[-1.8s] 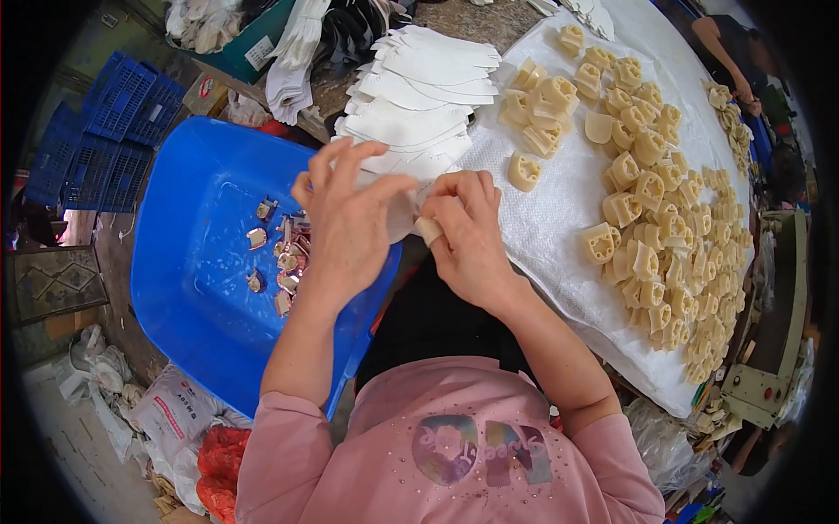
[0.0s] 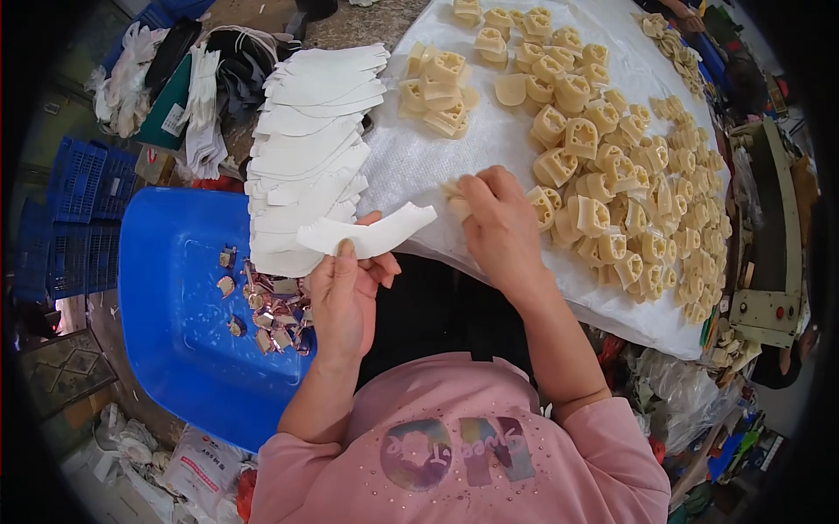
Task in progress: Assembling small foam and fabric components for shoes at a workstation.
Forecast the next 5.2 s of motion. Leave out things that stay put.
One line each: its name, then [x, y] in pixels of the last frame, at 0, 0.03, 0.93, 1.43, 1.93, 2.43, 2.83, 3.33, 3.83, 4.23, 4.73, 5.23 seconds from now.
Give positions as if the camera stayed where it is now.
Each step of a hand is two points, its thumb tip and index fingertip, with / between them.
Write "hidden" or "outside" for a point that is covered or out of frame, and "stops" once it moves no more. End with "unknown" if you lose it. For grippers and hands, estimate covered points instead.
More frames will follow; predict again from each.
curved strip with white backing and metallic pink face: [368, 236] [371, 235] [424, 256] [435, 252] [449, 251] [461, 282] [460, 283] [425, 251] [484, 272] [460, 280] [472, 300] [447, 266]
beige plastic heel block: [454, 191] [453, 196] [485, 279] [475, 267] [465, 259] [479, 279] [476, 287] [438, 257] [481, 285] [483, 272] [482, 295] [480, 269]
left hand: [342, 240]/[373, 216] [345, 240]/[376, 217] [431, 269]/[462, 248] [420, 262]/[435, 239] [444, 272]/[451, 247] [455, 288]/[460, 268] [465, 280]/[457, 279] [424, 272]/[430, 270] [466, 299]/[471, 296] [462, 285]/[470, 280] [471, 295]/[462, 304] [461, 264]/[456, 254]
right hand: [483, 210]/[467, 187] [487, 215]/[470, 192] [476, 273]/[501, 263] [480, 274]/[496, 266] [481, 282]/[479, 277] [481, 290]/[483, 277] [482, 296]/[474, 290] [460, 301]/[462, 275] [519, 277]/[497, 266] [498, 280]/[479, 273] [483, 293]/[473, 263] [491, 272]/[481, 245]

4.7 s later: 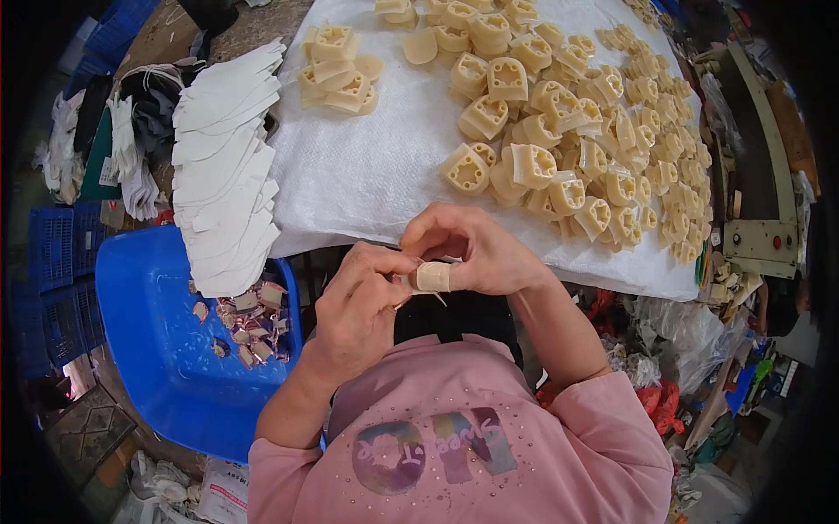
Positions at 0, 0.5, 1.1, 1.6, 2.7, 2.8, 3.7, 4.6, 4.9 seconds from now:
curved strip with white backing and metallic pink face: [414, 284] [377, 253] [414, 258] [413, 279] hidden hidden hidden [453, 329] [475, 310]
beige plastic heel block: [412, 282] [402, 254] [424, 262] [420, 279] [493, 398] [478, 392] [457, 349] [452, 333] [474, 313]
left hand: [409, 280]/[396, 294] [387, 249]/[381, 240] [414, 260]/[402, 252] [415, 309]/[408, 307] [482, 399]/[499, 319] [472, 391]/[485, 314] [451, 348]/[460, 280] [470, 405]/[443, 270] [499, 383]/[457, 262]
right hand: [418, 277]/[404, 245] [423, 252]/[405, 225] [426, 252]/[428, 245] [424, 305]/[404, 244] [505, 400]/[484, 391] [484, 387]/[466, 376] [468, 363]/[450, 321] [451, 341]/[462, 299] [471, 329]/[464, 302]

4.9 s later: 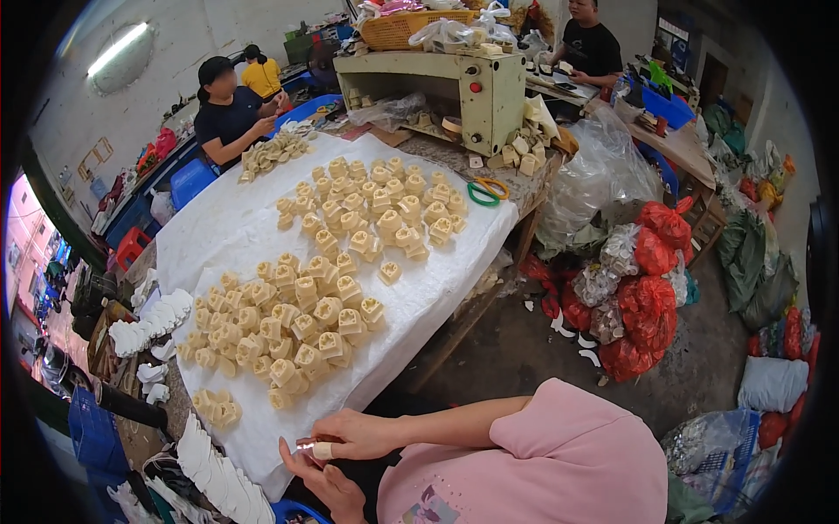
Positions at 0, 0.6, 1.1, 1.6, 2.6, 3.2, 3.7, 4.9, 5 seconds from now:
curved strip with white backing and metallic pink face: [305, 448] [332, 464] [317, 465] [312, 460] [317, 447] [318, 446] [314, 432] [308, 451] [309, 451]
beige plastic heel block: [307, 449] [330, 454] [323, 455] [318, 452] [320, 441] [322, 440] [317, 432] [310, 452] [311, 452]
left hand: [325, 466]/[280, 440] [334, 462]/[311, 441] [341, 455]/[310, 447] [334, 449]/[305, 448] [334, 430]/[304, 442] [338, 431]/[307, 441] [312, 444]/[324, 435] [313, 458]/[305, 456] [313, 458]/[306, 456]
right hand: [316, 456]/[323, 447] [316, 438]/[333, 436] [314, 433]/[322, 443] [309, 426]/[310, 439] [329, 428]/[307, 427] [319, 428]/[306, 427] [319, 433]/[312, 431] [316, 459]/[318, 446] [317, 458]/[318, 445]

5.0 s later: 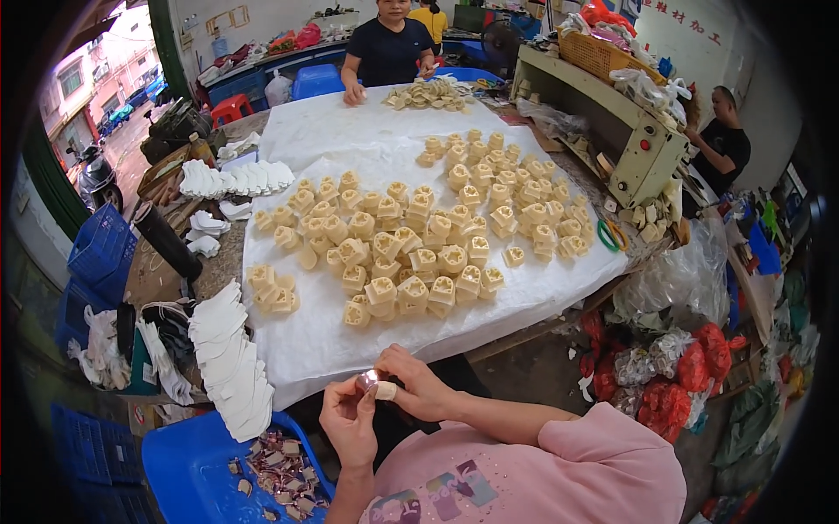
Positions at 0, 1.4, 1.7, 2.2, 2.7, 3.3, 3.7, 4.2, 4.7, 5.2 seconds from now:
curved strip with white backing and metallic pink face: [368, 380] [375, 384] [379, 384] [385, 382] [394, 383] [265, 466] hidden hidden hidden hidden
beige plastic heel block: [370, 383] [376, 386] [381, 385] [387, 385] [396, 385] [265, 466] hidden hidden hidden hidden
left hand: [372, 390]/[360, 384] [379, 393]/[366, 379] [386, 394]/[375, 376] [391, 393]/[380, 374] [395, 393]/[389, 376] [274, 472]/[259, 460] [234, 431]/[222, 420] [246, 370]/[232, 351] [259, 354]/[245, 333] [252, 351]/[244, 335]
right hand: [373, 391]/[379, 379] [379, 389]/[380, 383] [383, 391]/[384, 385] [387, 391]/[388, 383] [394, 392]/[397, 384] [322, 372]/[309, 366] [272, 335]/[260, 326] [239, 303]/[229, 299] [243, 299]/[233, 299] [246, 309]/[234, 308]

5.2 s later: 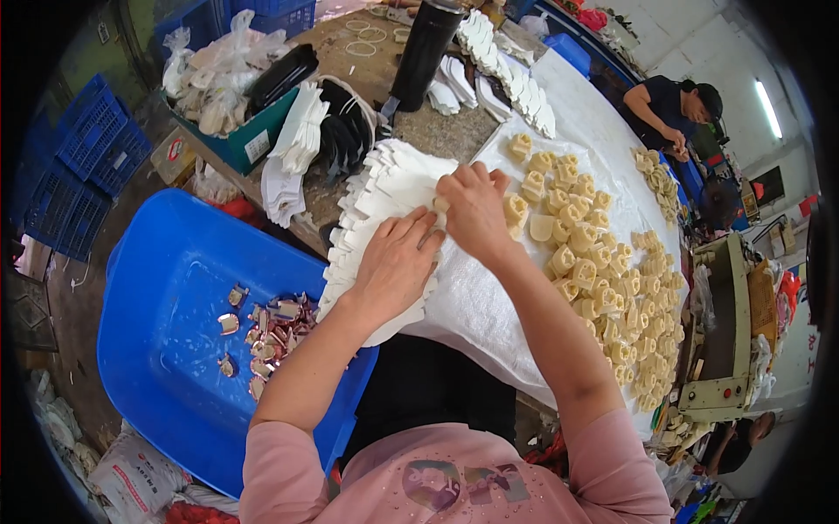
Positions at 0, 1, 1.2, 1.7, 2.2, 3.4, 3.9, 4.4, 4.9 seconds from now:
curved white strip: hidden [418, 160] [370, 119] [446, 311] [448, 309] [490, 273] [445, 271] [470, 306] [479, 313]
beige plastic heel block: [516, 211] [516, 211] [516, 211] [516, 211] [516, 211] [509, 226] [512, 286] [505, 304] [517, 305]
beige plastic heel block: [503, 228] [503, 228] [503, 228] [503, 228] [503, 228] [491, 234] [497, 289] [500, 288] [504, 288]
left hand: [430, 255]/[438, 233] [419, 263]/[429, 230] [416, 269]/[424, 235] [448, 301]/[459, 288] [432, 302]/[453, 299] [490, 272]/[497, 253] [438, 270]/[452, 251] [462, 305]/[474, 280] [494, 312]/[500, 292]
right hand: [455, 206]/[444, 193] [417, 192]/[415, 175] [409, 142]/[421, 128] [482, 317]/[479, 307] [503, 253]/[531, 209] [504, 248]/[505, 215] [490, 297]/[524, 266] [510, 315]/[501, 282] [516, 306]/[510, 274]

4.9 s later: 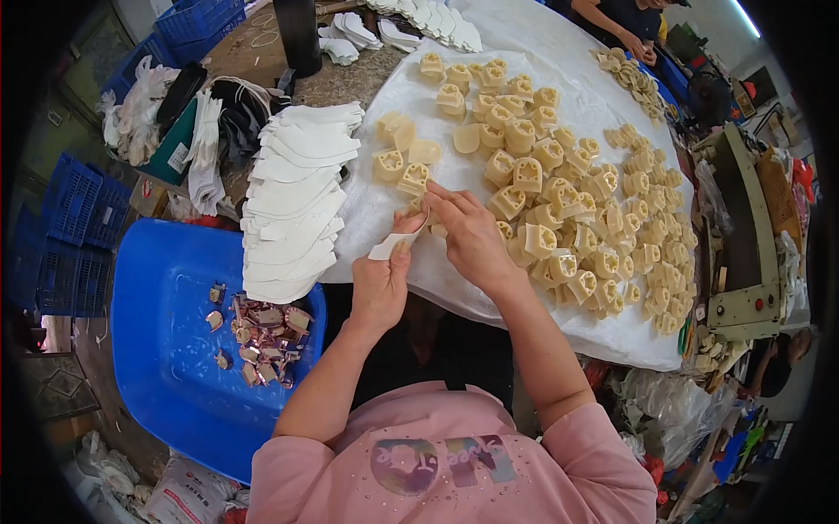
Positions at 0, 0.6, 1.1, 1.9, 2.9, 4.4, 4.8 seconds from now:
curved white strip: [393, 245] [406, 252] [361, 245] [410, 293] [418, 296] [458, 307] [465, 322]
beige plastic heel block: [438, 227] [481, 184] [440, 268] [439, 319] [444, 308] [443, 310] [453, 321]
left hand: [405, 239]/[418, 217] [419, 250]/[429, 221] [346, 238]/[377, 226] [403, 291]/[436, 277] [412, 309]/[431, 284] [442, 313]/[433, 301] [461, 331]/[446, 318]
right hand: [453, 231]/[430, 196] [480, 193]/[491, 166] [449, 283]/[434, 255] [445, 315]/[455, 306] [449, 311]/[455, 298] [458, 335]/[472, 340] [470, 344]/[481, 344]

